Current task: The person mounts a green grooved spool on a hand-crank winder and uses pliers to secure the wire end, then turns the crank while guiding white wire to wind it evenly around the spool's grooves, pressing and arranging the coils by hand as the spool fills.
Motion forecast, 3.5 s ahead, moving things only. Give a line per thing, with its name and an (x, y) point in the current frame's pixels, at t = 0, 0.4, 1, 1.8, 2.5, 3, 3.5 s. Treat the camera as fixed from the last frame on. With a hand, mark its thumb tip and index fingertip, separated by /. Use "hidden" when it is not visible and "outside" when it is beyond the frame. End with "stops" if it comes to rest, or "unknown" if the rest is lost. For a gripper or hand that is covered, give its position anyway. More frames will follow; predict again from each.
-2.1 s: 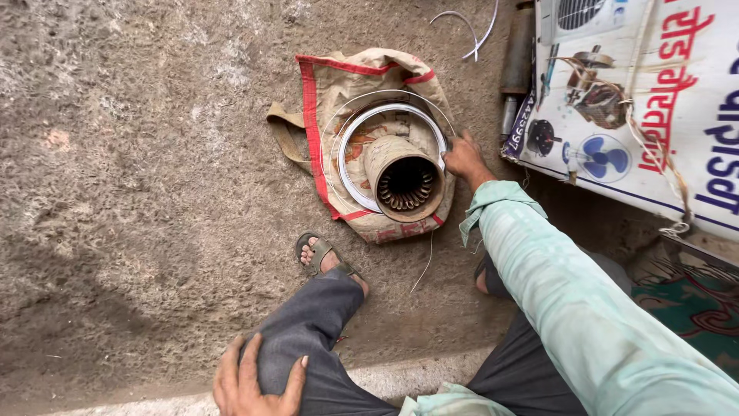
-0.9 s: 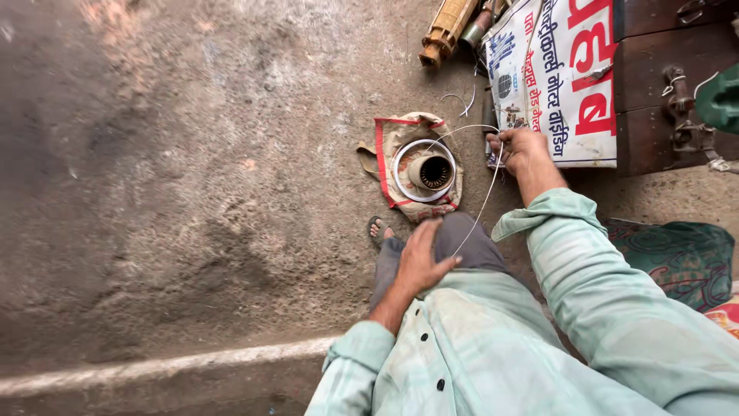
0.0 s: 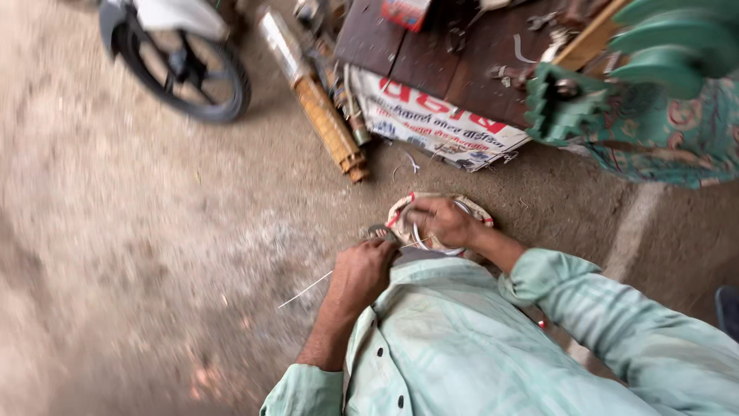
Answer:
white winding wire: (398, 231) (481, 159) outside (704, 60) (658, 92) outside (658, 130)
left hand: (397, 255)/(396, 251) (427, 152)/(440, 143) (582, 35)/(581, 40) outside outside outside outside
right hand: (407, 218)/(401, 214) (517, 174)/(524, 173) outside (715, 132)/(729, 119) (590, 153)/(581, 152) (587, 64)/(606, 70) (624, 171)/(627, 174)

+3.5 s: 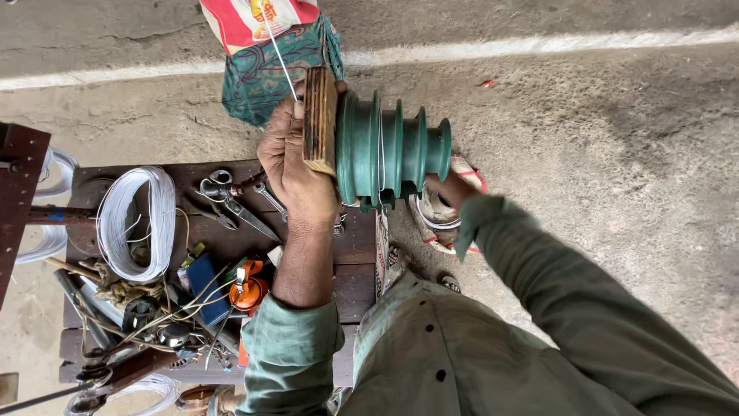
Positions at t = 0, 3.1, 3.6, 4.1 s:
white winding wire: (382, 148) (399, 139) (410, 140) (421, 142)
left hand: (298, 117)/(311, 86) (334, 113)/(346, 88) (339, 105)/(357, 80) (358, 109)/(370, 85)

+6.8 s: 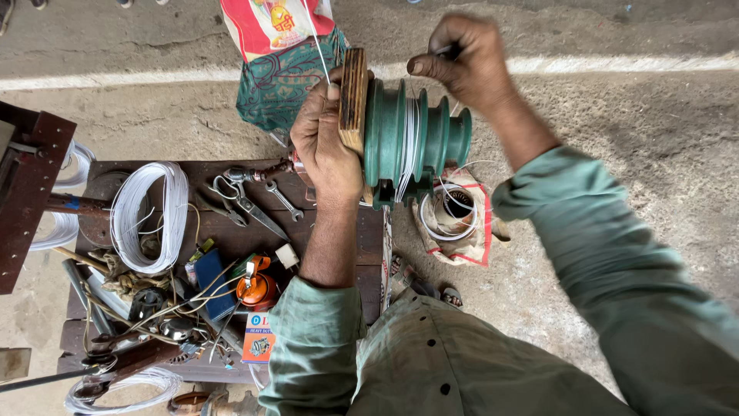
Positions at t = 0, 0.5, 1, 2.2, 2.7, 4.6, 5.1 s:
left hand: (329, 99)/(344, 78) (373, 76)/(377, 34) (376, 76)/(394, 59) (378, 73)/(402, 47) (374, 77)/(400, 49) (367, 90)/(401, 54) (368, 93)/(400, 61)
right hand: (410, 61)/(434, 58) (398, 238)/(408, 238) (423, 94)/(430, 91) (416, 237)/(426, 234) (404, 201)/(408, 193) (449, 52)/(467, 31) (410, 266)/(419, 257)

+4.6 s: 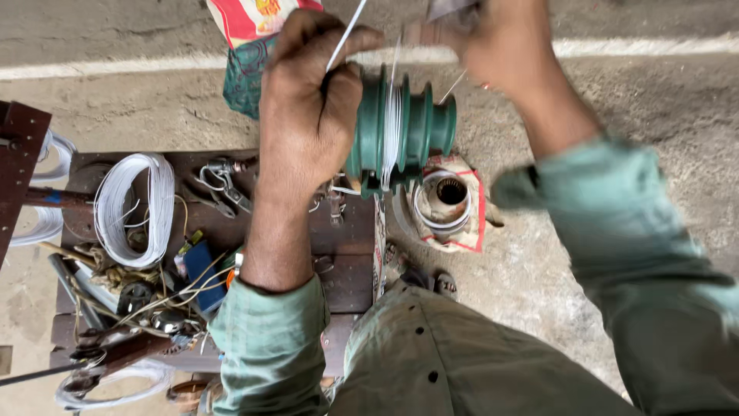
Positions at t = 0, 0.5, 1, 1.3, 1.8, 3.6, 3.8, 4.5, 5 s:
left hand: (339, 75)/(371, 37) (340, 78)/(371, 44) (342, 78)/(370, 50) (337, 80)/(369, 50) (334, 85)/(365, 55) (337, 85)/(367, 55) (336, 85)/(367, 52) (341, 84)/(371, 50) (341, 78)/(373, 44)
right hand: (429, 35)/(447, 13) (395, 255)/(404, 246) (391, 163)/(400, 133) (406, 248)/(413, 243) (399, 178)/(398, 182) (399, 177)/(408, 181) (396, 258)/(392, 247) (391, 232)/(402, 229) (407, 95)/(415, 102)

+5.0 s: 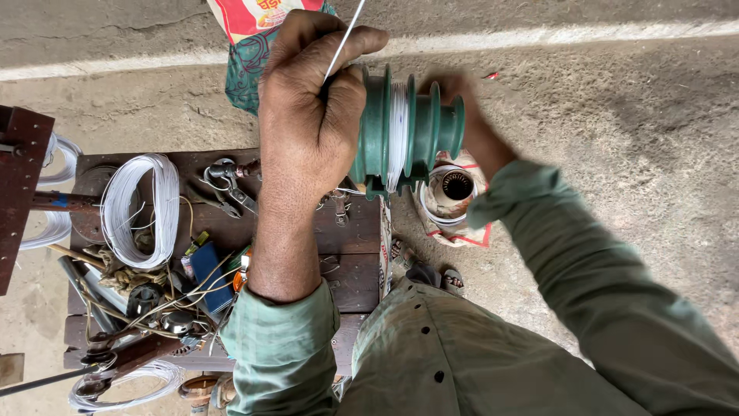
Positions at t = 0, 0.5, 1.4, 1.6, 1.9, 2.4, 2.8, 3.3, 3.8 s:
right hand: (411, 89)/(420, 95) (414, 189)/(424, 178) (421, 75)/(436, 53) (406, 129)/(407, 114) (401, 247)/(407, 239) (402, 138)/(409, 119) (413, 249)/(415, 240) (402, 179)/(412, 181) (412, 86)/(433, 67)

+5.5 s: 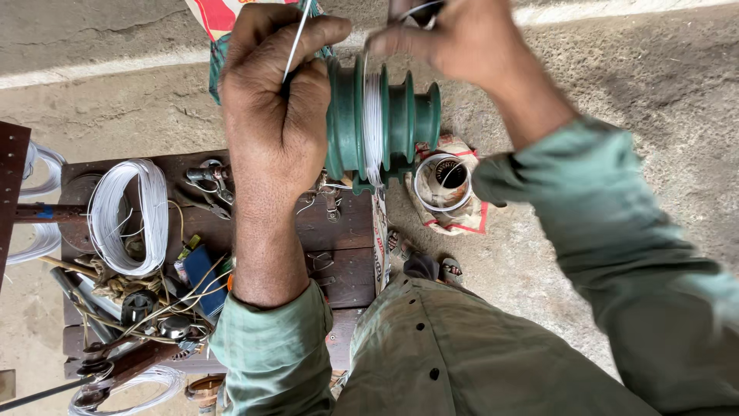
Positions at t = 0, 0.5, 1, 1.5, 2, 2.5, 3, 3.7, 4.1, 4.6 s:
right hand: (386, 57)/(411, 43) (394, 244)/(399, 236) (407, 138)/(404, 133) (385, 111)/(408, 88) (379, 230)/(390, 230) (384, 61)/(385, 65) (390, 157)/(398, 140) (395, 56)/(395, 60) (377, 224)/(389, 224) (402, 78)/(399, 90)

